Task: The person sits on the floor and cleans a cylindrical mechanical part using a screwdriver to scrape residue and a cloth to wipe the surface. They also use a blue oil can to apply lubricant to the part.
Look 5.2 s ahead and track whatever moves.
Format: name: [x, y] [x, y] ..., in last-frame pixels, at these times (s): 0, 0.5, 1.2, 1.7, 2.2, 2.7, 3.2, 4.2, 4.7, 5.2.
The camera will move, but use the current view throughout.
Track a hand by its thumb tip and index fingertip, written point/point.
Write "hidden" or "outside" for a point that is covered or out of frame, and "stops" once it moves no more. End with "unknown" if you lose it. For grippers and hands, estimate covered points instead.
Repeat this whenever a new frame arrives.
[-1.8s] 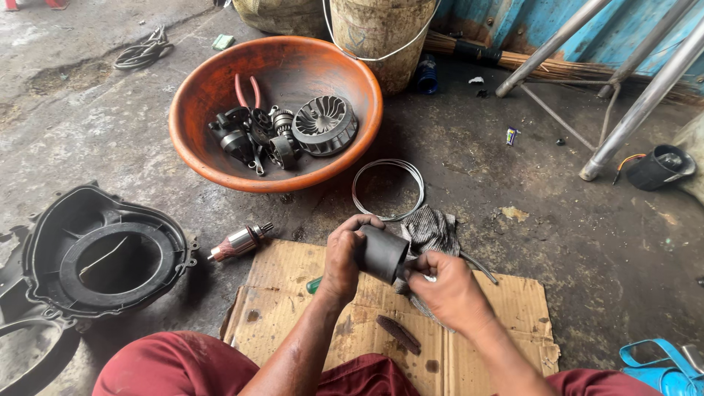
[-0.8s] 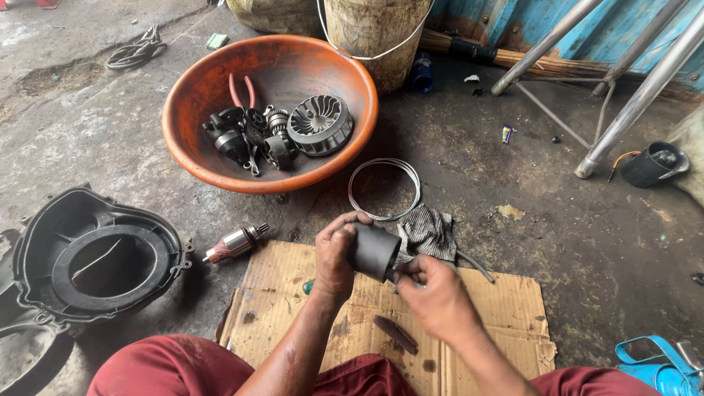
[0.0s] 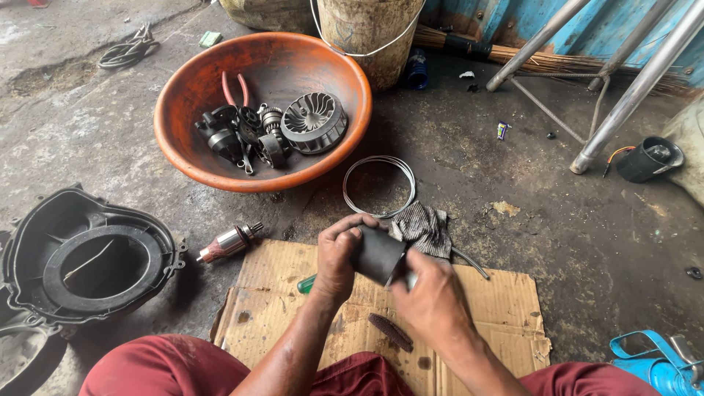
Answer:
dark metal cylindrical housing: [380, 255] [383, 252] [376, 237] [375, 241] [368, 229] [356, 235] [380, 238] [393, 257] [397, 254] [396, 269]
dirty grey cloth: [421, 231] [421, 231] [421, 231] [421, 231] [421, 231] [411, 252] [422, 255] [415, 256] [416, 258] [417, 234]
small grey sandpaper strip: [409, 279] [407, 238] [419, 257] [408, 270] [407, 294] [402, 307] stops
left hand: [355, 230]/[373, 224] [356, 221]/[386, 215] [363, 233]/[366, 198] [369, 237]/[373, 203] [357, 230]/[358, 195] [325, 209]/[346, 196] [350, 213]/[370, 209] [379, 221]/[397, 254] [380, 219]/[391, 232] [395, 223]/[399, 266]
right hand: [401, 278]/[406, 274] [412, 247]/[404, 232] [411, 260]/[410, 247] [407, 272]/[413, 265] [404, 296]/[404, 291] [428, 259]/[432, 254] [446, 231]/[438, 228] [438, 251]/[422, 240] [426, 250]/[427, 245] [423, 259]/[420, 242]

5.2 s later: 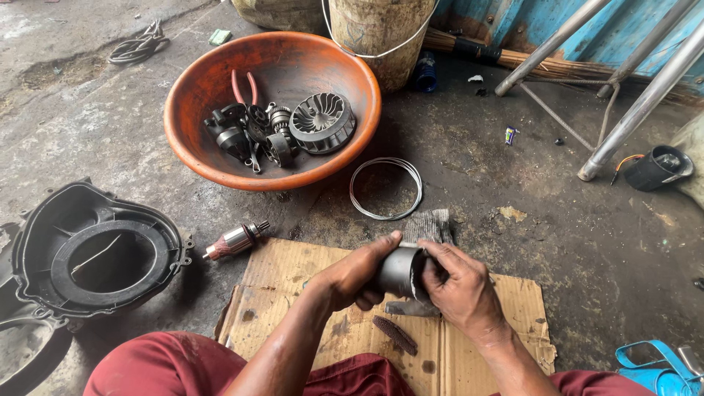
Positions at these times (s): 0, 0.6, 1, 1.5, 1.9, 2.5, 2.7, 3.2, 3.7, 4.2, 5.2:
dark metal cylindrical housing: [400, 272] [412, 268] [400, 279] [399, 277] [399, 267] [390, 253] [373, 219] [381, 227] [384, 248] [383, 242] [349, 221]
dirty grey cloth: [427, 236] [428, 241] [429, 245] [432, 263] [464, 256] [426, 264] [445, 258] [450, 259] [413, 238] [416, 244] [446, 248]
green-handled screwdriver: [310, 283] [310, 283] [310, 283] [310, 283] [310, 283] [310, 283] [310, 283] [310, 283] [310, 283] [310, 283] [418, 266]
left hand: [402, 226]/[403, 269] [404, 234]/[408, 244] [404, 238]/[407, 285] [397, 238]/[410, 294] [387, 228]/[406, 272] [379, 220]/[393, 257] [349, 204]/[377, 212] [387, 235]/[374, 202] [365, 205]/[390, 239] [380, 216]/[381, 220] [319, 194]/[346, 192]
right hand: [427, 263]/[426, 245] [428, 271]/[424, 252] [426, 275]/[425, 256] [426, 274]/[430, 256] [508, 233]/[488, 218] [407, 293]/[400, 283] [475, 266]/[458, 242] [490, 252]/[482, 224] [416, 277]/[412, 247] [405, 282]/[398, 268] [411, 266]/[408, 266]

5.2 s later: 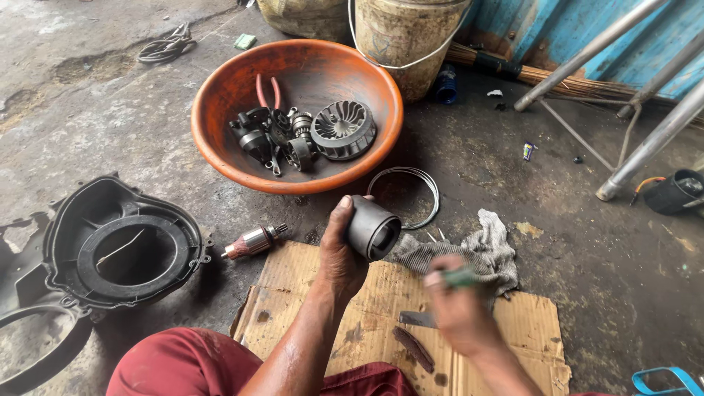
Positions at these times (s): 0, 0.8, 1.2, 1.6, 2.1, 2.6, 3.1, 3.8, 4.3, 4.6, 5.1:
dark metal cylindrical housing: [371, 229] [392, 244] [401, 257] [395, 255] [398, 260] [396, 255] [395, 254] [384, 240] [398, 251] [396, 257] [387, 246]
green-handled screwdriver: [453, 279] [457, 313] [445, 310] [452, 310] [444, 303] [450, 310] [440, 306] [470, 315] [430, 312] [444, 307] [459, 317]
left hand: [343, 201]/[367, 200] [367, 202]/[394, 226] [391, 210]/[397, 231] [383, 209]/[388, 233] [390, 214]/[391, 239] [386, 210]/[392, 233] [383, 206]/[394, 229] [363, 197]/[378, 217] [380, 203]/[395, 229] [387, 208]/[401, 235] [372, 204]/[379, 221]
right hand: [429, 276]/[425, 277] [439, 313]/[437, 294] [429, 304]/[420, 285] [435, 313]/[424, 294] [429, 309]/[425, 293] [426, 303]/[419, 282] [422, 301]/[417, 281] [440, 304]/[438, 283] [425, 312]/[414, 286] [419, 301]/[416, 281] [437, 326]/[425, 306]

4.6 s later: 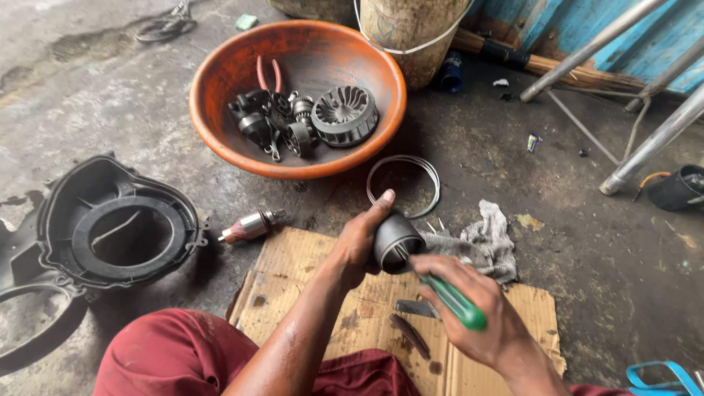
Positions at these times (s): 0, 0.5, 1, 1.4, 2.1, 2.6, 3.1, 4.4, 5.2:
dark metal cylindrical housing: [397, 243] [388, 232] [373, 218] [388, 227] [381, 224] [396, 231] [390, 225] [372, 220] [400, 236]
dirty grey cloth: [473, 249] [473, 249] [473, 249] [473, 249] [473, 249] [473, 249] [473, 249] [465, 260] [422, 264]
green-handled screwdriver: [443, 293] [460, 303] [441, 306] [439, 296] [451, 301] [426, 298] [443, 304] [525, 324] [525, 324]
left hand: [389, 193]/[403, 221] [374, 188]/[381, 206] [339, 187]/[373, 189] [364, 198]/[387, 196] [358, 192]/[387, 197] [374, 195]/[393, 200] [367, 195]/[389, 197] [339, 188]/[368, 188] [397, 212]/[393, 208]
right hand: [419, 287]/[416, 267] [436, 312]/[425, 291] [419, 304]/[418, 278] [411, 281]/[412, 259] [421, 293]/[424, 270] [401, 284]/[411, 272] [405, 271]/[416, 268] [507, 246]/[510, 243] [412, 270]/[408, 265]

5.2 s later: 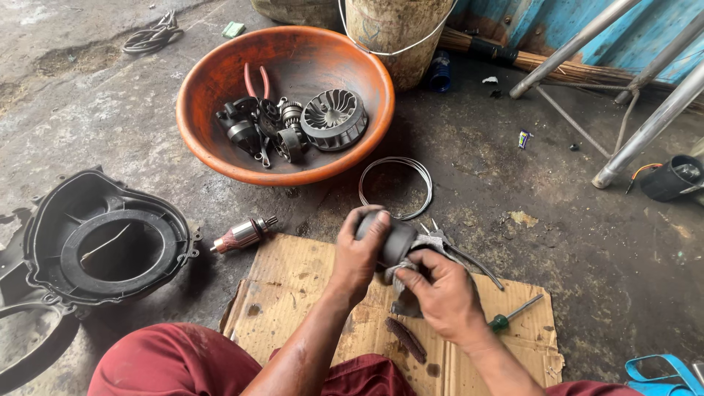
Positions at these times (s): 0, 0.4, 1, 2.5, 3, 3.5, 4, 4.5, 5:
dark metal cylindrical housing: [389, 239] [390, 231] [409, 260] [400, 264] [387, 237] [387, 246] [393, 244] [398, 249] [400, 246]
dirty grey cloth: [411, 266] [453, 256] [409, 311] [413, 310] [459, 278] [395, 298] [401, 316] [407, 312] [408, 317]
left hand: [384, 215]/[381, 210] [373, 210]/[376, 208] [399, 227]/[396, 235] [397, 227]/[404, 249] [380, 219]/[387, 215] [388, 226]/[388, 220] [393, 219]/[391, 215] [397, 225]/[397, 221] [391, 220]/[397, 225]
right hand: [402, 272]/[399, 267] [504, 234]/[492, 222] [425, 270]/[417, 261] [423, 263]/[423, 266] [518, 247]/[503, 237] [409, 287]/[401, 286] [411, 269]/[403, 267] [420, 264]/[408, 261] [413, 276]/[412, 266]

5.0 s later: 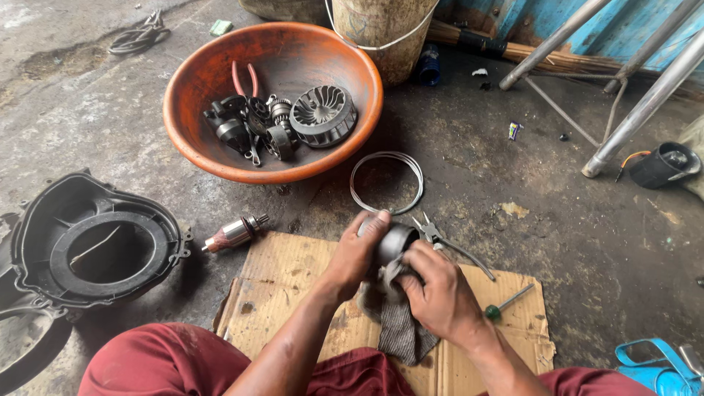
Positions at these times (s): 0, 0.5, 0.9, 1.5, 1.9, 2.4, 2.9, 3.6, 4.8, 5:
dark metal cylindrical housing: [392, 241] [390, 245] [394, 237] [410, 243] [340, 209] [361, 225] [375, 229] [390, 247] [383, 231] [386, 229]
dirty grey cloth: [399, 310] [395, 312] [395, 312] [422, 295] [438, 262] [401, 273] [409, 274] [369, 323] [450, 269] [430, 273]
left hand: [381, 215]/[388, 221] [383, 214]/[388, 227] [377, 214]/[379, 204] [422, 264]/[411, 219] [303, 193]/[328, 182] [328, 203]/[351, 192] [363, 205]/[367, 200] [376, 216]/[380, 217] [346, 202]/[377, 207] [361, 207]/[374, 204]
right hand: [404, 270]/[403, 260] [406, 275]/[401, 263] [408, 271]/[404, 262] [453, 253]/[433, 245] [488, 246]/[476, 217] [418, 272]/[434, 287] [454, 262]/[441, 246] [396, 284]/[394, 261] [508, 234]/[483, 219] [456, 246]/[439, 235]

